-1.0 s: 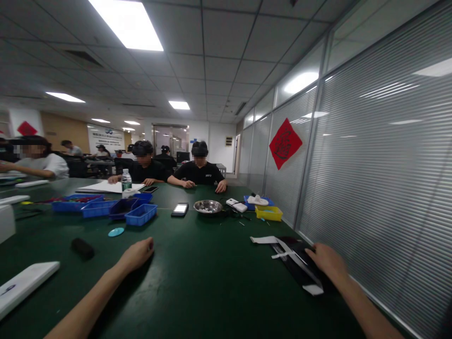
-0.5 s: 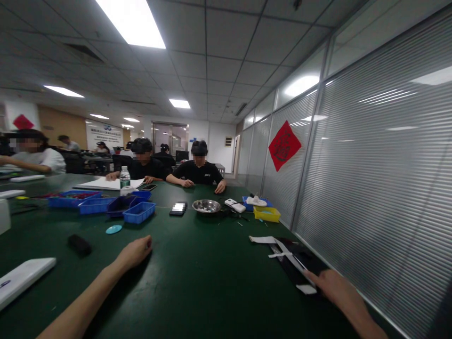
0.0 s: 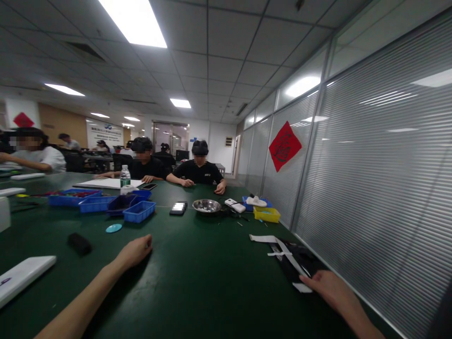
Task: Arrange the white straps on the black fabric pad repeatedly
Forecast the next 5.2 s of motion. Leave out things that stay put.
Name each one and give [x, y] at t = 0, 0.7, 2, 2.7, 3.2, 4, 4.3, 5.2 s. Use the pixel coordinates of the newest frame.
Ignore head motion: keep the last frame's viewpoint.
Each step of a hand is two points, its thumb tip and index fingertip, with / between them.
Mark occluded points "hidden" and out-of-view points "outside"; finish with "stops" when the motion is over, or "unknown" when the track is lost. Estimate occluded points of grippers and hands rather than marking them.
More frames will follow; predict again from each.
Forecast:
white branched strap: [287, 253] [284, 249] [250, 248] [250, 248] [250, 248] [250, 248] [246, 247] [197, 242]
black rectangular pad: [298, 261] [298, 261] [296, 262] [249, 252] [202, 261] stops
left hand: [151, 247]/[150, 247] [151, 246]/[150, 247] [151, 247]/[150, 247] [151, 246]/[150, 246] [151, 246]/[150, 246] [151, 247]/[151, 247] [151, 247]/[151, 247] [173, 230]/[179, 244]

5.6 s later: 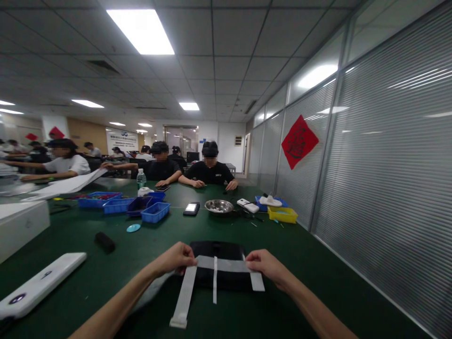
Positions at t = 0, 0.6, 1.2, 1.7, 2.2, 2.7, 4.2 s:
left hand: [199, 261]/[193, 265] [196, 267]/[189, 270] [195, 267]/[188, 270] [197, 269]/[209, 275] [202, 270]/[208, 275] [203, 270]/[209, 275] [198, 269]/[203, 273]
right hand: [248, 265]/[244, 264] [245, 268]/[243, 266] [245, 269]/[243, 268] [243, 269]/[238, 269] [223, 280]/[210, 280] [224, 295]/[208, 289] [238, 270]/[237, 274]

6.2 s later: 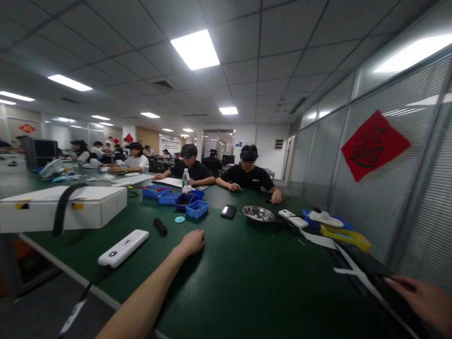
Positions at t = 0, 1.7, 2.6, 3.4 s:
white branched strap: [357, 271] [408, 325] [396, 310] [352, 243]
black rectangular pad: [374, 276] outside stops
right hand: [397, 282]/[398, 290] outside outside [405, 284]/[406, 289]

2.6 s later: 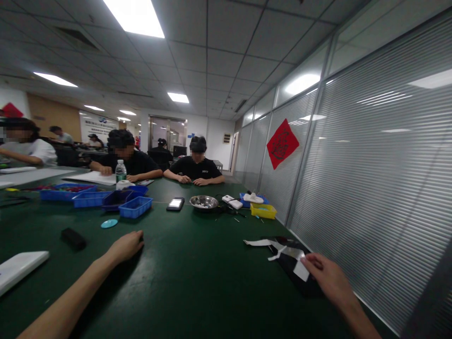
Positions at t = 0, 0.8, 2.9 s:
white branched strap: [282, 249] [264, 212] [249, 251]
right hand: [303, 258]/[301, 262] [286, 232]/[286, 234] [303, 251]/[308, 254]

